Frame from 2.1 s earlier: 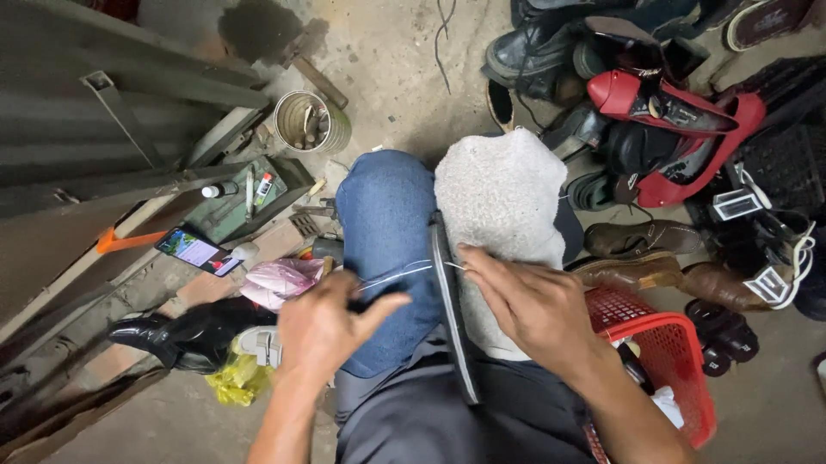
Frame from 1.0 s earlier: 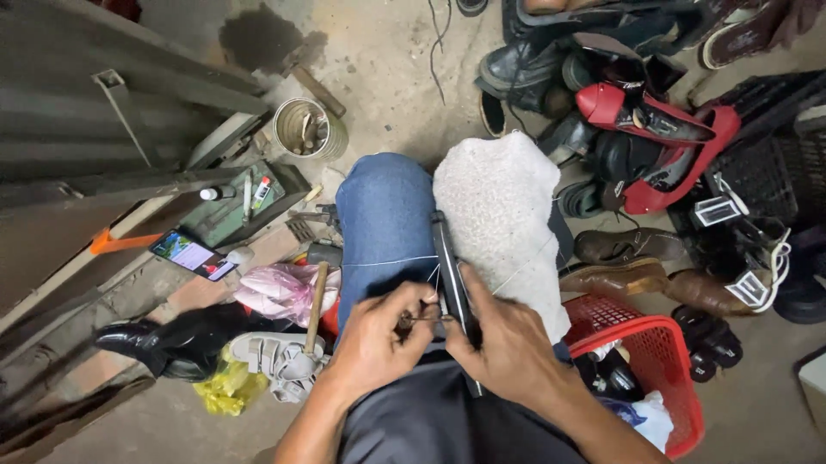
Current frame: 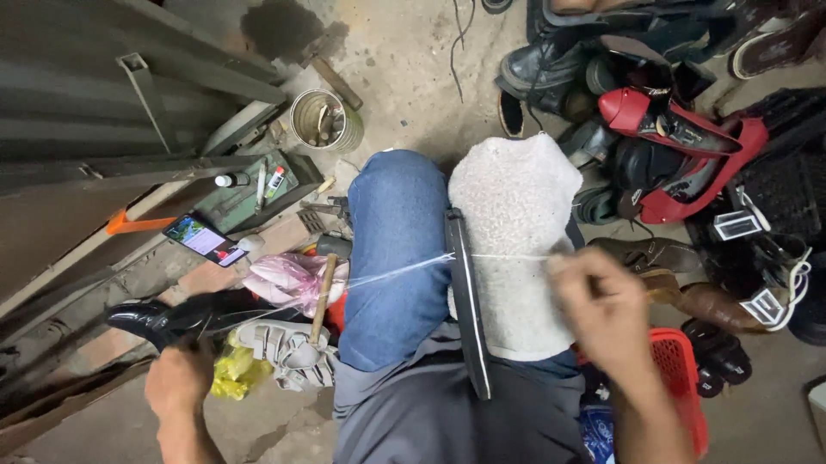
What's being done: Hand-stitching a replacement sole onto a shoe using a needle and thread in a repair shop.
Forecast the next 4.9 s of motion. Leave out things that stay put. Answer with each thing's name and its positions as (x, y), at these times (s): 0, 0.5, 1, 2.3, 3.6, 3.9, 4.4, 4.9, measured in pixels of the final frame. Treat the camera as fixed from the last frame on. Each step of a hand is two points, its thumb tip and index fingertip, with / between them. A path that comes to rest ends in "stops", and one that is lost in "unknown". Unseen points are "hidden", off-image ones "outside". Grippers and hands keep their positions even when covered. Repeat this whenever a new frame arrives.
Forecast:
black shoe sole: (469, 304) (469, 304) (476, 299) (479, 284) (463, 287) stops
stitching awl: (200, 334) hidden hidden (437, 269) (445, 256) (445, 256) (434, 262) (375, 291)
white thread: (413, 268) (429, 265) (388, 280) (460, 256) (472, 252) (467, 250) (470, 264) (421, 256)
left hand: (204, 342)/(199, 348) (423, 292)/(411, 244) (455, 303)/(466, 269) (418, 293)/(445, 265) (434, 265)/(437, 254) (441, 266)/(438, 259) (446, 277)/(420, 266) (394, 292)/(379, 307)
right hand: (557, 272)/(549, 276) (488, 315)/(485, 251) (483, 321)/(488, 277) (479, 300)/(498, 264) (490, 297)/(492, 251) (503, 333)/(491, 320) (482, 277)/(467, 243) (508, 331)/(486, 324)

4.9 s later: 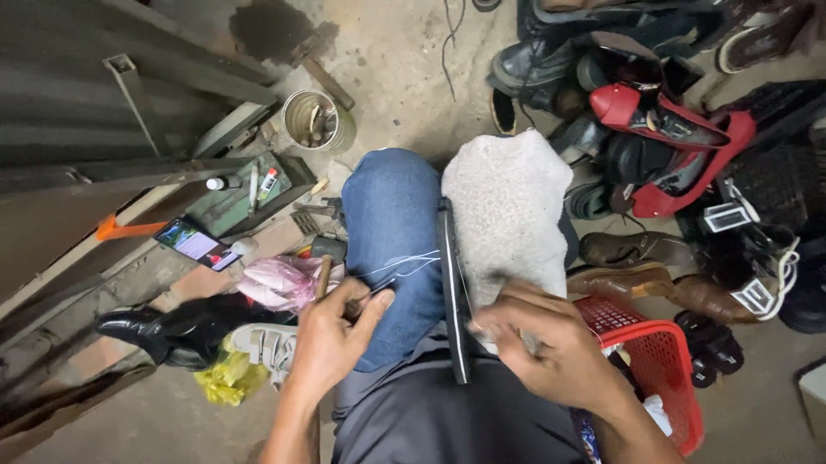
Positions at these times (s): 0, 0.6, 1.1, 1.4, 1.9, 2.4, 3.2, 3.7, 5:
black shoe sole: (454, 291) (463, 287) (475, 280) (478, 260) (454, 267) (454, 267) (497, 260) (540, 248) (490, 262)
stitching awl: (366, 298) (409, 322) (415, 297) (420, 280) (219, 336) (274, 318) (438, 265) (477, 228) (431, 228)
white thread: (412, 262) (428, 262) (449, 250) (452, 239) (411, 227) (416, 222) (395, 238) (437, 217) (454, 216)
left hand: (385, 298)/(371, 314) (405, 312)/(395, 324) (440, 253)/(429, 238) (439, 273)/(442, 276) (228, 339)/(222, 346) (408, 253)/(393, 205) (451, 268)/(459, 237) (462, 270)/(472, 232) (412, 257)/(435, 229)
right hand: (499, 335)/(478, 329) (473, 343)/(471, 302) (486, 320)/(495, 255) (481, 277)/(491, 228) (629, 213)/(625, 222) (441, 374)/(473, 248) (510, 317)/(508, 278) (592, 294)/(569, 285) (496, 332)/(501, 251)

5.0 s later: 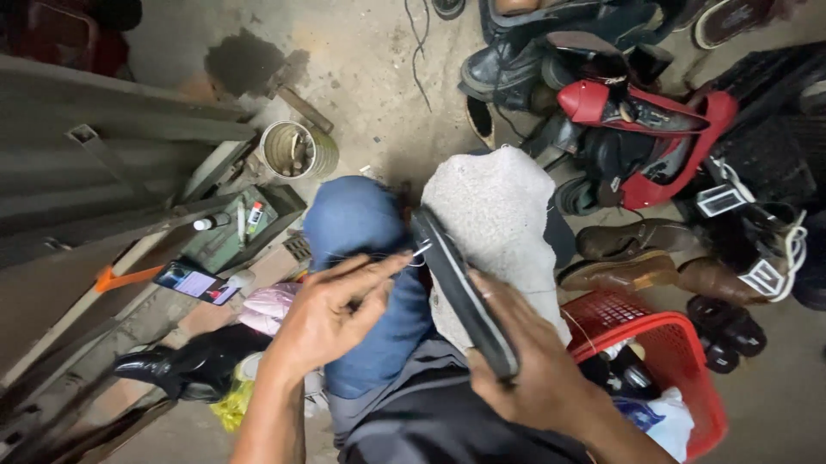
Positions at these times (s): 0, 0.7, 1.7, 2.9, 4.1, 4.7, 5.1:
black shoe sole: (463, 291) (436, 301) (429, 307) (429, 307) (469, 291) (460, 296) (440, 318)
stitching awl: (401, 263) (389, 261) (407, 257) (317, 301) (414, 318) (363, 329) (378, 313)
white thread: (421, 250) (446, 296) hidden (387, 262) (395, 263) (410, 259) (384, 258)
left hand: (385, 294)/(405, 264) (391, 272)/(410, 248) (414, 268)/(414, 259) (346, 299)/(343, 290) (440, 316)/(444, 313) (393, 333)/(388, 329) (261, 382)/(255, 376)
right hand: (477, 362)/(473, 279) (444, 370)/(440, 278) (471, 299)/(453, 302) (512, 380)/(494, 377) (475, 337)/(483, 267) (452, 349)/(463, 283) (571, 240)/(577, 236)

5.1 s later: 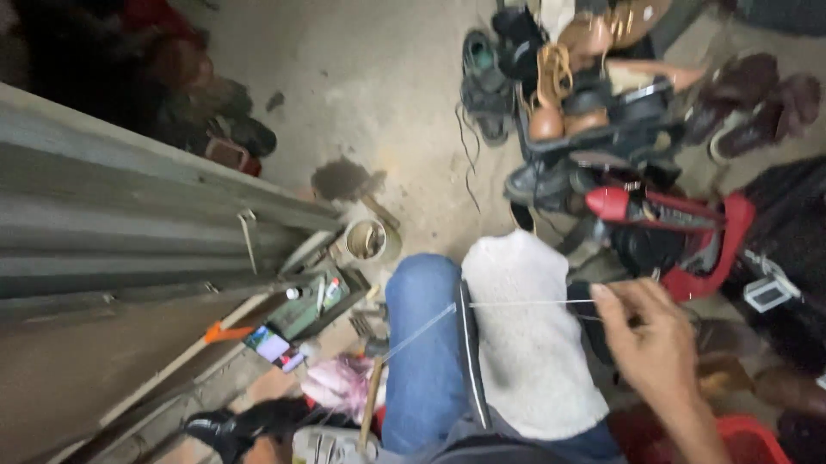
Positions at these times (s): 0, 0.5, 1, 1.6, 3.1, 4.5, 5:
black shoe sole: (471, 354) (471, 354) (471, 354) (489, 346) (553, 332) (543, 332) (480, 346)
stitching awl: (421, 362) (437, 347) (451, 334) (464, 337) (524, 338) (507, 315) (439, 317)
white thread: (429, 326) (449, 309) (463, 329) (431, 325) (468, 317) (468, 317) (454, 310)
left hand: (303, 450)/(298, 445) (438, 336)/(431, 294) (453, 347)/(463, 321) (464, 350)/(472, 325) (502, 357)/(518, 333) (492, 341)/(503, 319) (418, 336)/(443, 316)
right hand: (591, 305)/(598, 303) (494, 321)/(494, 315) (566, 328)/(546, 321) (530, 375)/(512, 350) (601, 375)/(585, 378) (586, 383)/(573, 360) (478, 411)/(485, 327)

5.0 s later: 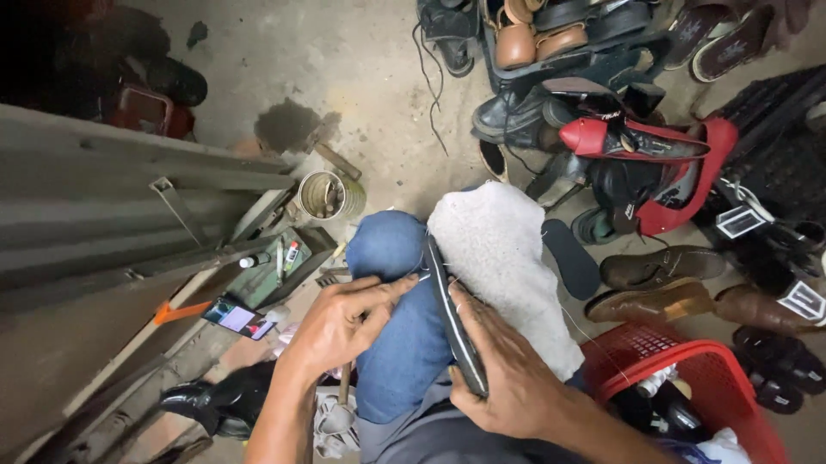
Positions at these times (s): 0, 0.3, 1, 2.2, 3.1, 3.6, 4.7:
black shoe sole: (452, 316) (448, 316) (434, 310) (434, 310) (434, 310) (445, 311) (460, 299)
stitching awl: (407, 285) (395, 290) (415, 269) (417, 276) (348, 308) (403, 289) (383, 297)
white thread: (423, 276) (431, 272) (449, 264) (458, 262) (386, 278) (426, 262) (419, 262)
left hand: (386, 309)/(412, 283) (396, 301)/(422, 278) (401, 286)/(413, 267) (419, 296)/(415, 283) (375, 306)/(359, 322) (423, 283)/(421, 266) (408, 297)/(408, 287)
right hand: (455, 379)/(457, 292) (451, 380)/(450, 293) (474, 287)/(470, 275) (471, 280)/(460, 249) (476, 319)/(456, 311) (426, 373)/(446, 285) (470, 346)/(472, 288)

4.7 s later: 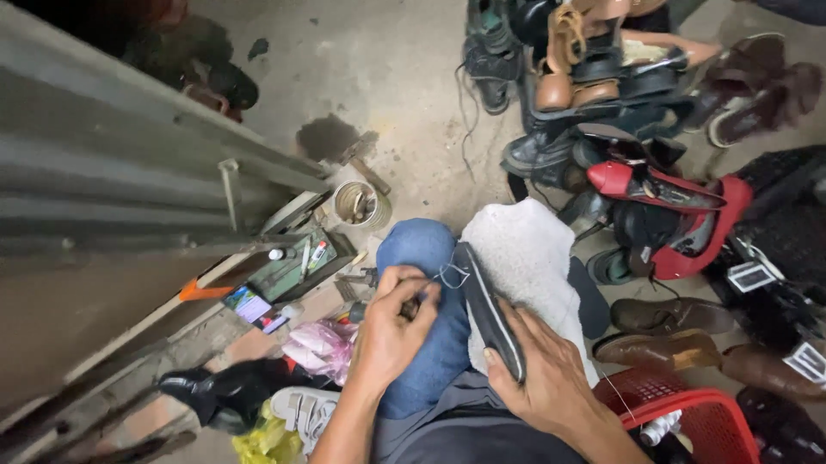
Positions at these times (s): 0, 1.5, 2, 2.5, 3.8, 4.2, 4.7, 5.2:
black shoe sole: (488, 312) (458, 318) (486, 317) (518, 302) (489, 317) (475, 324) (470, 320) (470, 320)
stitching awl: (413, 303) hidden (446, 316) (476, 272) (446, 292) (430, 300) (454, 288) (452, 290)
white thread: (450, 275) (413, 292) (405, 309) (401, 298) (460, 285) (476, 297) (480, 282) (483, 283)
left hand: (437, 306)/(438, 297) (333, 327)/(323, 309) (454, 318)/(460, 287) (477, 304)/(475, 268) (426, 319)/(446, 297) (434, 311)/(452, 291) (447, 294)/(451, 289) (456, 297)/(456, 291)
right hand: (491, 359)/(498, 305) (620, 291)/(602, 325) (499, 407)/(508, 315) (543, 340)/(538, 323) (488, 368)/(497, 301) (464, 389)/(482, 307) (504, 292)/(508, 267) (495, 291)/(480, 280)

